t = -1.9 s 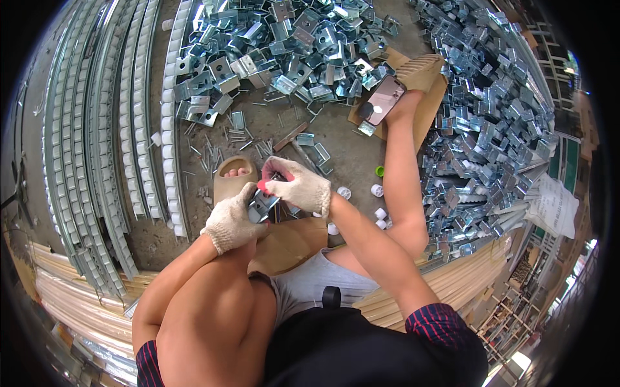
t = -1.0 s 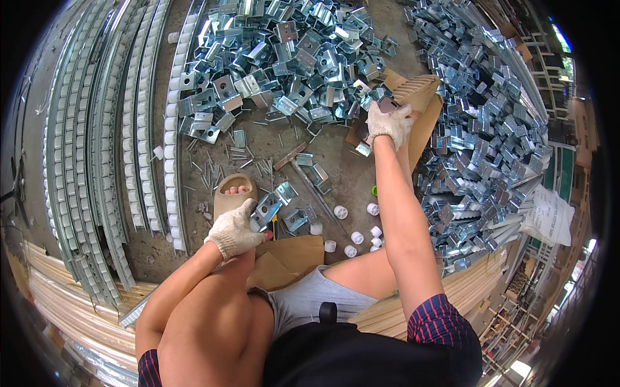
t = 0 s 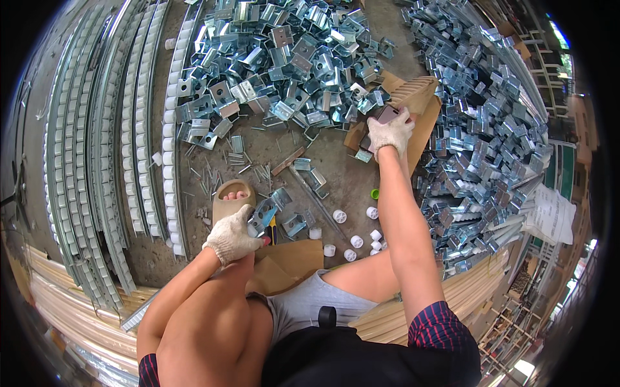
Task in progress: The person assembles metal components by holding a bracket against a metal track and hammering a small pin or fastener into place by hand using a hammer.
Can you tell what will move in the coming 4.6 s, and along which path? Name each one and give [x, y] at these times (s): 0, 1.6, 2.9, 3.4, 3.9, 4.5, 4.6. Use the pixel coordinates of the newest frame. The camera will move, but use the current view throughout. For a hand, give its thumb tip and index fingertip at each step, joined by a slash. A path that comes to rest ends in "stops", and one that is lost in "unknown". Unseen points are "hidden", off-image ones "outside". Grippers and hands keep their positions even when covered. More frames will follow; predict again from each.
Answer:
metal track with white rollers: [254, 228] [254, 228] [248, 231] [252, 233] [254, 238] [229, 206] [235, 209]
metal bracket with holes: [264, 214] [273, 212] [269, 220] [269, 218] [269, 221] [293, 226] [293, 226]
left hand: [266, 241]/[249, 218] [266, 240]/[256, 215] [262, 246]/[244, 227] [261, 244]/[249, 221] [263, 248]/[252, 218] [239, 216]/[223, 194] [243, 222]/[231, 199]
right hand: [373, 117]/[404, 108] [374, 115]/[411, 112] [285, 205]/[280, 205] [277, 199]/[270, 204] [277, 201]/[270, 201] [321, 214]/[329, 205] [328, 213]/[339, 208]

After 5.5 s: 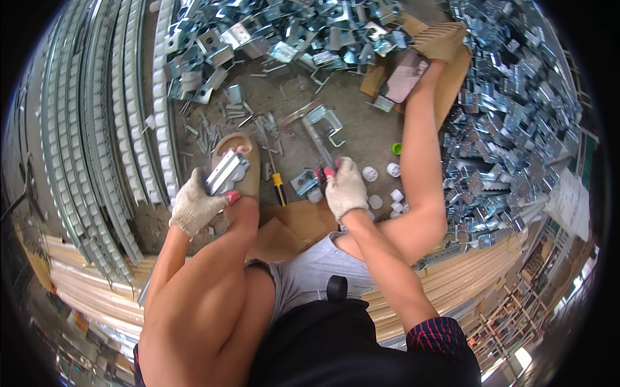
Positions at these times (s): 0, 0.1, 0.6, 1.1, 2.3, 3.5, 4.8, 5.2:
metal track with white rollers: [225, 174] [225, 174] [238, 167] [248, 165] [241, 165] [239, 167] [259, 188] [264, 192]
metal-handled hammer: [319, 144] [323, 146] [306, 149] [281, 177] [294, 179] [297, 117] stops
metal bracket with holes: [304, 182] [304, 182] [304, 182] [304, 182] [304, 182] [301, 181] [278, 168] [282, 170]
left hand: [233, 198]/[207, 183] [234, 198]/[208, 179] [250, 189]/[233, 161] [258, 182]/[242, 166] [250, 181]/[237, 164] [248, 189]/[236, 158] [269, 202]/[257, 174] [270, 203]/[261, 173]
right hand: [328, 171]/[339, 161] [331, 178]/[339, 167] [321, 181]/[322, 164] [320, 203]/[318, 198] [307, 202]/[308, 193] [311, 187]/[323, 169] [272, 131]/[284, 150] [277, 132]/[285, 148]

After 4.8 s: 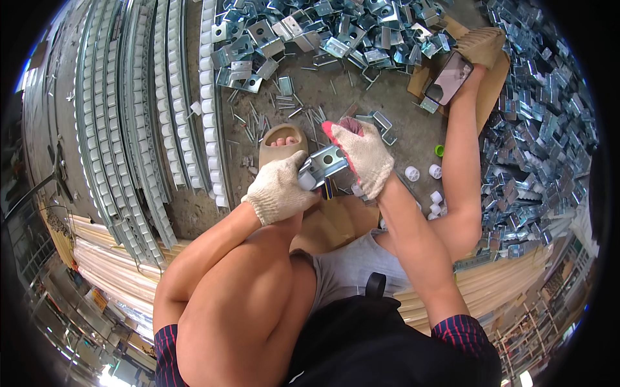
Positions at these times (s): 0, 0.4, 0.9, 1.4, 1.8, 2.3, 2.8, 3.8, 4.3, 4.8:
metal track with white rollers: [307, 180] [312, 184] [312, 187] [311, 187] [312, 187] [313, 187] [310, 182] [302, 159] stops
metal-handled hammer: [350, 113] [350, 113] [350, 113] [350, 113] [350, 113] [350, 113] [350, 113] [384, 144] [385, 145] [364, 157]
metal bracket with holes: [328, 162] [332, 163] [332, 164] [331, 162] [332, 163] [330, 170] [326, 166] [321, 143] [323, 139] [319, 142]
left hand: [316, 195]/[305, 166] [318, 196]/[310, 165] [319, 198]/[311, 162] [321, 197]/[313, 160] [321, 197]/[312, 164] [321, 196]/[315, 167] [317, 196]/[314, 160] [313, 172]/[303, 142] [311, 168]/[303, 141] [308, 169]/[302, 142]
right hand: [325, 125]/[336, 144] [330, 126]/[337, 142] [330, 125]/[331, 139] [329, 125]/[324, 134] [326, 129]/[326, 142] [321, 140]/[326, 154] [319, 133]/[325, 149] [390, 169]/[386, 161] [395, 171]/[388, 152] [378, 186]/[371, 168]

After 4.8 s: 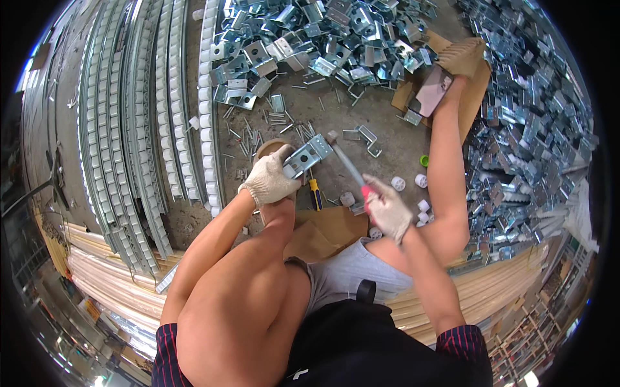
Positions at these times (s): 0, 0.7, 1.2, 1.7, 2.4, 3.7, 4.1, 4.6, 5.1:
metal track with white rollers: [290, 171] [289, 168] [288, 171] [292, 174] [217, 229] [132, 257] [92, 276] [258, 194] [256, 216]
metal-handled hammer: [351, 167] [394, 148] [359, 164] [340, 181] [345, 161] [358, 170] stops
metal bracket with holes: [309, 156] [305, 153] [303, 157] [301, 166] [303, 159] [230, 179] hidden hidden hidden
left hand: [299, 180]/[293, 156] [300, 178]/[292, 151] [304, 185]/[291, 148] [305, 190]/[292, 161] [273, 193]/[266, 166] [303, 276]/[285, 233] [295, 291]/[278, 244] [317, 291]/[295, 225] [311, 296]/[284, 215]
right hand: [366, 195]/[359, 179] [396, 178]/[394, 163] [380, 188]/[375, 168] [363, 209]/[356, 188] [361, 190]/[363, 168] [283, 190]/[283, 157] [383, 184]/[386, 175] [378, 209]/[379, 201] [308, 168]/[311, 153]

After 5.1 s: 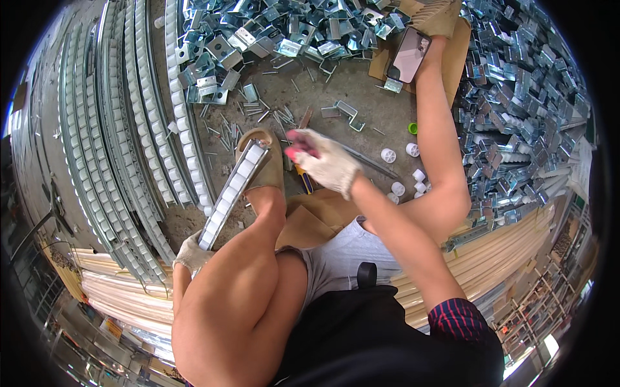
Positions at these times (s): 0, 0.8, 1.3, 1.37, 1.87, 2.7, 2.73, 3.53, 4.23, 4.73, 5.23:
metal track with white rollers: [219, 215] [234, 214] [267, 173] [266, 175] [239, 220] [283, 179] [283, 178] [280, 180] [274, 171] [271, 175] [270, 175]
metal bracket with holes: [356, 188] [356, 188] [346, 183] [338, 182] [322, 168] [294, 156] [295, 155] [297, 162] stops
left hand: [286, 291]/[249, 209] [268, 168]/[270, 158] [277, 187]/[270, 145] [276, 190]/[268, 145] [286, 185]/[272, 159] [291, 193]/[282, 167] [291, 192]/[283, 167] [295, 194]/[284, 163] [291, 188]/[284, 159] stops
right hand: [290, 153]/[291, 138] [298, 165]/[292, 146] [363, 191]/[362, 180] [358, 194]/[358, 182] [338, 175]/[340, 169] [309, 132]/[305, 133] [309, 132]/[305, 134] [290, 145]/[294, 147] [282, 148]/[282, 147] [280, 151]/[279, 147] [277, 139]/[283, 141]

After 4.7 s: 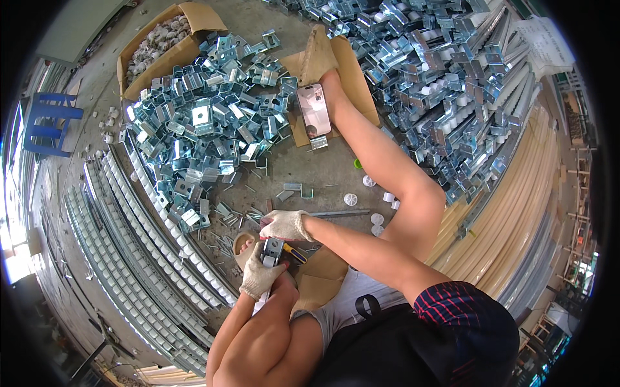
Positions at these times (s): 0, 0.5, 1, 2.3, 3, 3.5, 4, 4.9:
metal-handled hammer: [325, 214] [325, 214] [325, 214] [325, 214] [325, 214] [299, 219] [294, 213] [305, 206]
metal bracket with holes: [273, 248] [272, 248] [274, 238] [274, 240] [272, 240] [270, 242] [262, 238] [262, 241]
left hand: [286, 265]/[272, 247] [285, 264]/[272, 246] [285, 266]/[271, 249] [286, 266]/[269, 248] [286, 265]/[270, 246] [283, 263]/[268, 245] [277, 262]/[255, 241] [276, 262]/[258, 244]
right hand: [265, 241]/[265, 238] [256, 235]/[264, 232] [275, 251]/[274, 234] [268, 264]/[270, 252] [282, 254]/[283, 238] [323, 219]/[321, 210] [333, 221]/[320, 208] [345, 232]/[326, 212]

